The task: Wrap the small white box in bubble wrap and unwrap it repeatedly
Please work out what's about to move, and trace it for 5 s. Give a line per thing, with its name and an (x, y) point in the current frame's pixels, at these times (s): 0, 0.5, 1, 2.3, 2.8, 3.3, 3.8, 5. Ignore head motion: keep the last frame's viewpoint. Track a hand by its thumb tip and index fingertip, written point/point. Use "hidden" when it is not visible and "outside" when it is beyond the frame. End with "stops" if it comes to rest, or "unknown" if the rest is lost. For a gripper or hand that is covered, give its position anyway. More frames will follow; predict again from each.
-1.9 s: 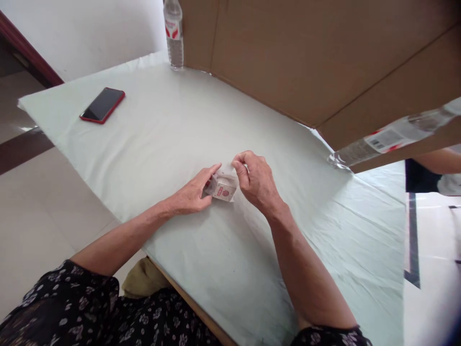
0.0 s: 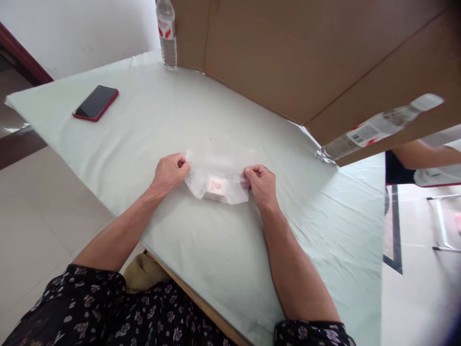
small white box with red logo: (216, 187) (216, 189) (216, 189) (216, 189) (275, 195) (209, 190) stops
sheet of bubble wrap: (219, 176) (217, 173) (217, 189) (211, 184) stops
left hand: (187, 165)/(187, 168) (198, 185)/(206, 159) (205, 199)/(210, 177) (200, 213)/(207, 183) (197, 220)/(204, 181) (198, 221)/(204, 178) (197, 221)/(203, 178) (197, 208)/(200, 201)
right hand: (246, 167)/(248, 171) (228, 186)/(228, 172) (225, 206)/(224, 196) (207, 226)/(216, 189) (273, 200)/(282, 188) (213, 198)/(213, 182) (213, 197)/(210, 181) (225, 205)/(219, 205)

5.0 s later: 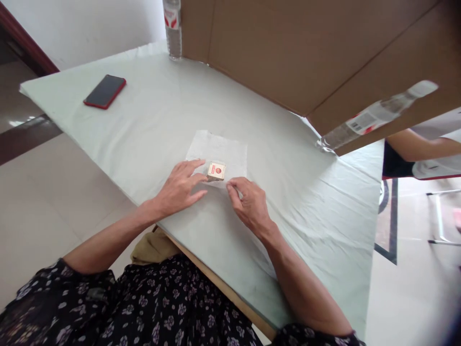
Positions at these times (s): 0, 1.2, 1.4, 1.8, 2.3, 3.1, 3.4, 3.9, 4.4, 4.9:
small white box with red logo: (216, 172) (216, 180) (216, 181) (216, 180) hidden hidden hidden hidden (223, 184) (224, 185)
sheet of bubble wrap: (216, 168) (217, 166) (217, 167) (218, 166) (217, 165) (216, 163) (219, 160) (229, 161) (230, 171) (229, 169)
left hand: (204, 189)/(206, 183) (212, 173)/(209, 178) (212, 173)/(209, 178) (212, 173)/(209, 177) (197, 171)/(197, 164) (203, 175)/(196, 174) (202, 175)/(195, 172) (210, 173)/(214, 172) (217, 179)/(215, 181) (218, 180)/(215, 180)
right hand: (229, 186)/(224, 187) (225, 177)/(226, 179) (226, 176)/(226, 178) (231, 180)/(226, 177) (215, 184)/(209, 177) (215, 181)/(209, 177) (215, 181)/(208, 177) (215, 187)/(215, 184) (249, 192)/(253, 184) (235, 180)/(248, 163)

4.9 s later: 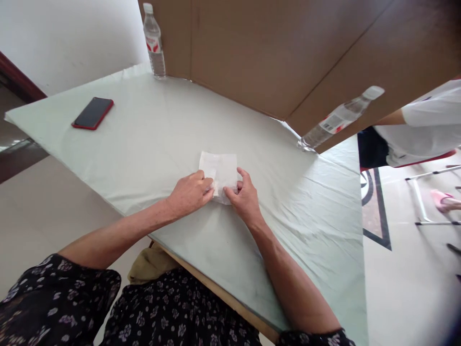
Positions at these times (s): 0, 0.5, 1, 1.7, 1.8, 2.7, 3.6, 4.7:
small white box with red logo: (215, 191) hidden hidden (213, 188) (214, 188) (213, 189) (213, 192) (207, 200)
sheet of bubble wrap: (218, 176) (214, 169) (213, 171) (213, 174) (214, 174) (214, 175) (214, 174) (207, 198)
left hand: (209, 188)/(207, 188) (209, 189)/(211, 184) (207, 188)/(211, 169) (205, 189)/(212, 182) (206, 189)/(217, 174) (209, 186)/(210, 185) (210, 186)/(210, 186) (197, 203)/(209, 180)
right hand: (225, 186)/(236, 168) (213, 183)/(218, 166) (221, 195)/(209, 169) (222, 178)/(214, 173) (219, 179)/(211, 177) (224, 168)/(224, 165) (210, 161)/(210, 166) (207, 206)/(201, 188)

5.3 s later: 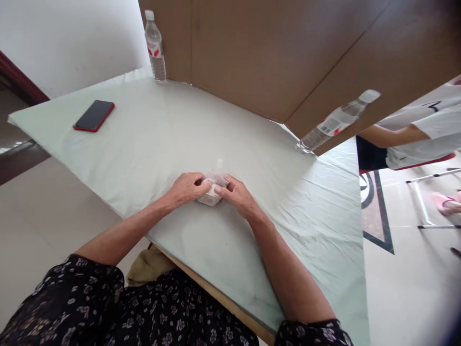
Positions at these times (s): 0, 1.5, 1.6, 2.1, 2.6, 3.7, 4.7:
small white box with red logo: (210, 194) (210, 188) (210, 189) (212, 193) (210, 190) (215, 182) (216, 188)
left hand: (209, 183)/(201, 189) (211, 190)/(209, 165) (210, 190)/(209, 166) (211, 193)/(214, 170) (213, 185)/(216, 181) (208, 173)/(209, 171) (210, 197)/(216, 168)
right hand: (213, 187)/(210, 177) (212, 186)/(219, 166) (212, 186)/(218, 167) (220, 167)/(221, 159) (218, 181)/(214, 173) (215, 190)/(217, 169) (218, 197)/(222, 173)

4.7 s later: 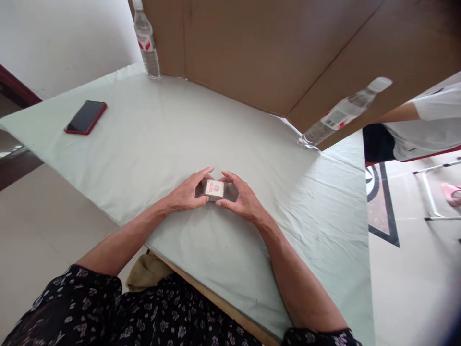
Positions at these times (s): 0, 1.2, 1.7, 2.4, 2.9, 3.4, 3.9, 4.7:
small white box with red logo: (214, 189) (215, 195) (214, 206) (214, 203) (214, 204) (216, 198) (215, 197) (238, 190)
sheet of bubble wrap: (214, 189) (216, 189) (218, 187) (223, 188) (219, 194) (218, 180) (216, 185) (214, 198)
left hand: (207, 199)/(214, 169) (216, 198)/(215, 166) (215, 192)/(216, 176) (206, 181)/(210, 172) (208, 186)/(200, 185) (186, 167)/(186, 164) (200, 189)/(204, 166) (193, 191)/(202, 185)
right hand: (216, 200)/(220, 174) (225, 167)/(222, 171) (230, 141)/(228, 147) (236, 178)/(237, 186) (230, 175)/(226, 181) (251, 169)/(251, 168) (231, 192)/(229, 179) (236, 197)/(239, 181)

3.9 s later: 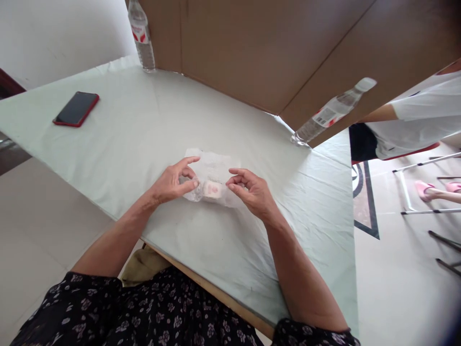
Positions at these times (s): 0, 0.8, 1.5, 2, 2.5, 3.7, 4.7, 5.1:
small white box with red logo: (212, 190) (234, 183) (275, 188) (275, 188) (276, 188) (209, 181) stops
sheet of bubble wrap: (213, 179) (211, 192) (210, 193) (210, 179) stops
left hand: (197, 182)/(201, 160) (190, 185)/(199, 179) (183, 183)/(191, 173) (194, 177)/(198, 168) (201, 203)/(204, 171) (201, 206)/(205, 166) stops
right hand: (228, 185)/(225, 173) (233, 190)/(235, 175) (238, 202)/(240, 188) (237, 190)/(241, 179) (268, 193)/(279, 176) (211, 190)/(209, 171) stops

